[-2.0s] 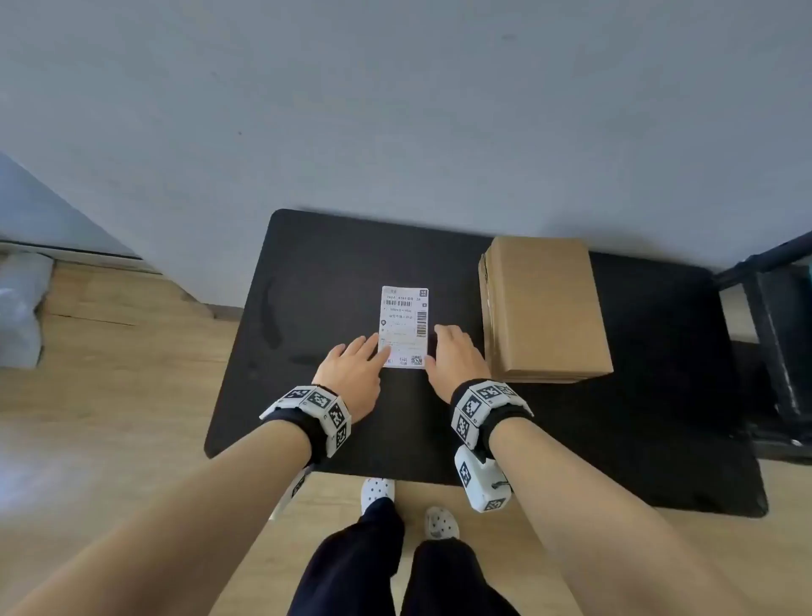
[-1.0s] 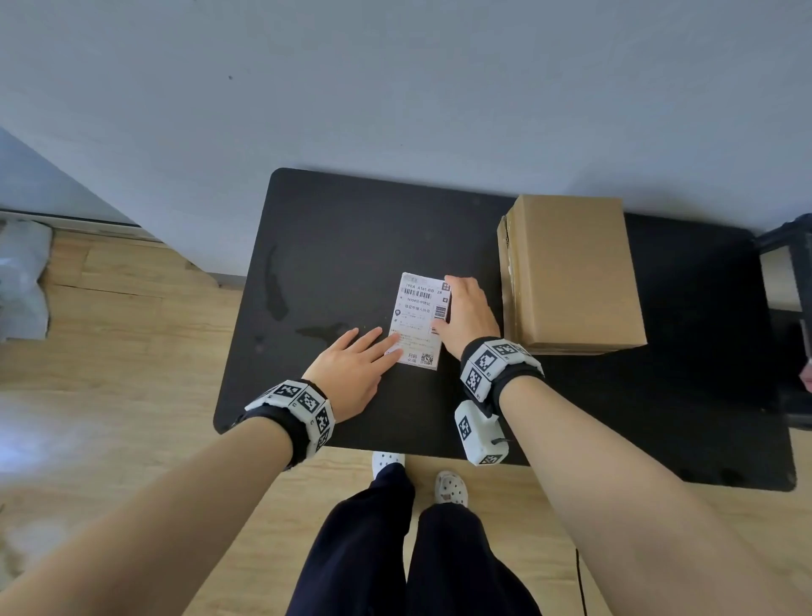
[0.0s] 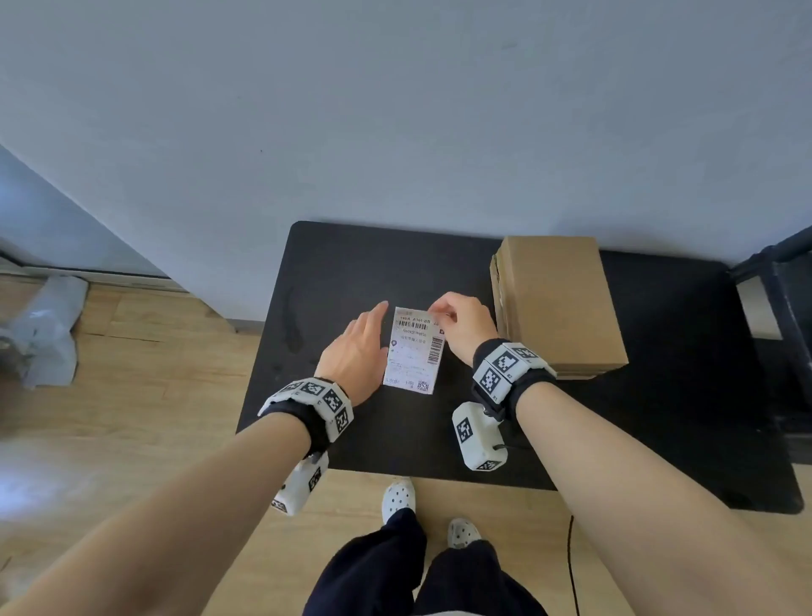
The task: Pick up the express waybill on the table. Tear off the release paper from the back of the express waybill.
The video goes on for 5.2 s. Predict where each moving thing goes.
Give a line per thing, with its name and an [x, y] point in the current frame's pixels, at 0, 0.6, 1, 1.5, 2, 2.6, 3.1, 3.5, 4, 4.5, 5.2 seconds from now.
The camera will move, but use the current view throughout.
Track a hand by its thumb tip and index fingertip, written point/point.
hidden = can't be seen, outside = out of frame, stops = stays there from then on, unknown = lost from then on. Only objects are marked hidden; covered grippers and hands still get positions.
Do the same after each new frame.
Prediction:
printed express waybill: [415, 351] [451, 304] [435, 289] [448, 305] [439, 299] [434, 297] [441, 305] [432, 291] [441, 278] [444, 288] [456, 311]
left hand: [390, 345]/[385, 297] [437, 266]/[432, 266] [410, 251]/[407, 260] [422, 240]/[424, 255] [421, 241]/[427, 248] [428, 247]/[430, 251] [445, 248]/[437, 256] [447, 262]/[439, 265] [450, 262]/[443, 266] [449, 261]/[447, 267] [441, 262]/[445, 264]
right hand: [437, 313]/[429, 314] [482, 258]/[473, 256] [467, 253]/[463, 238] [424, 269]/[422, 249] [433, 267]/[431, 249] [443, 256]/[433, 257] [435, 271]/[432, 257] [444, 271]/[434, 264] [449, 265]/[436, 264] [449, 262]/[441, 262] [445, 261]/[444, 259]

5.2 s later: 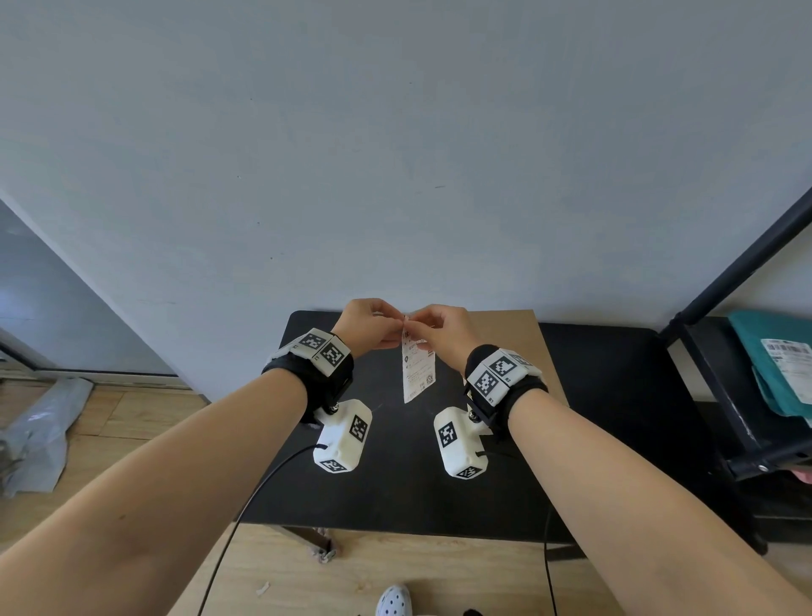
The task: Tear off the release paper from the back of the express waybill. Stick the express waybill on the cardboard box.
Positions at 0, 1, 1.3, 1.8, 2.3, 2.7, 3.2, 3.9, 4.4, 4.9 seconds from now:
printed express waybill: [417, 363] [417, 363] [418, 371] [412, 375] [410, 365] [421, 354] [428, 347] [458, 354] [449, 332] [479, 310]
white release paper: hidden hidden hidden hidden hidden hidden [395, 349] [381, 390] [394, 391] [394, 391]
left hand: [401, 324]/[403, 324] [408, 316]/[408, 324] [405, 322]/[409, 333] [413, 331]/[409, 329] [411, 329]/[404, 319] [414, 320]/[412, 326] [368, 328]/[373, 331] [352, 372]/[361, 370] [421, 347]/[411, 344] [456, 311]/[454, 316]
right hand: [405, 323]/[406, 323] [411, 319]/[407, 323] [412, 322]/[406, 330] [419, 324]/[413, 329] [419, 324]/[413, 325] [417, 319]/[412, 320] [449, 315]/[444, 316] [484, 332]/[482, 331] [478, 315]/[475, 316] [513, 281]/[500, 293]

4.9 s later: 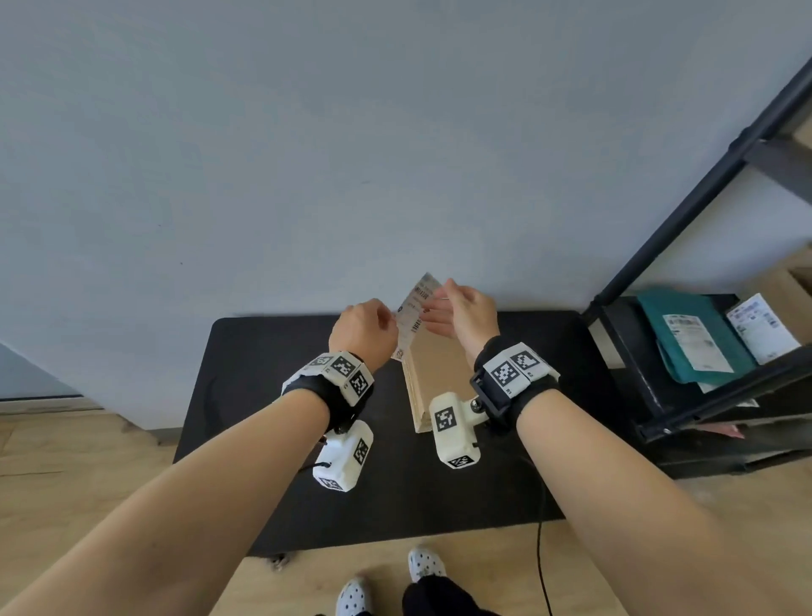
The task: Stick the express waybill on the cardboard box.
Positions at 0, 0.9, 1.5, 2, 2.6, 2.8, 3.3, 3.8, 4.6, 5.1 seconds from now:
printed express waybill: [415, 312] [452, 344] [450, 349] stops
left hand: [391, 316]/[390, 320] [436, 364]/[417, 344] [439, 366]/[424, 355] [439, 370]/[426, 356] [444, 397]/[423, 354] [443, 398]/[420, 347] [450, 404]/[411, 346] [452, 404]/[414, 347] stops
right hand: [447, 282]/[434, 294] [471, 362]/[474, 353] [463, 362]/[473, 353] [468, 363]/[477, 349] [486, 403]/[463, 369] [454, 402]/[432, 376] [432, 354]/[417, 336] [466, 338]/[455, 318] [466, 336]/[455, 315] [486, 394]/[471, 365]

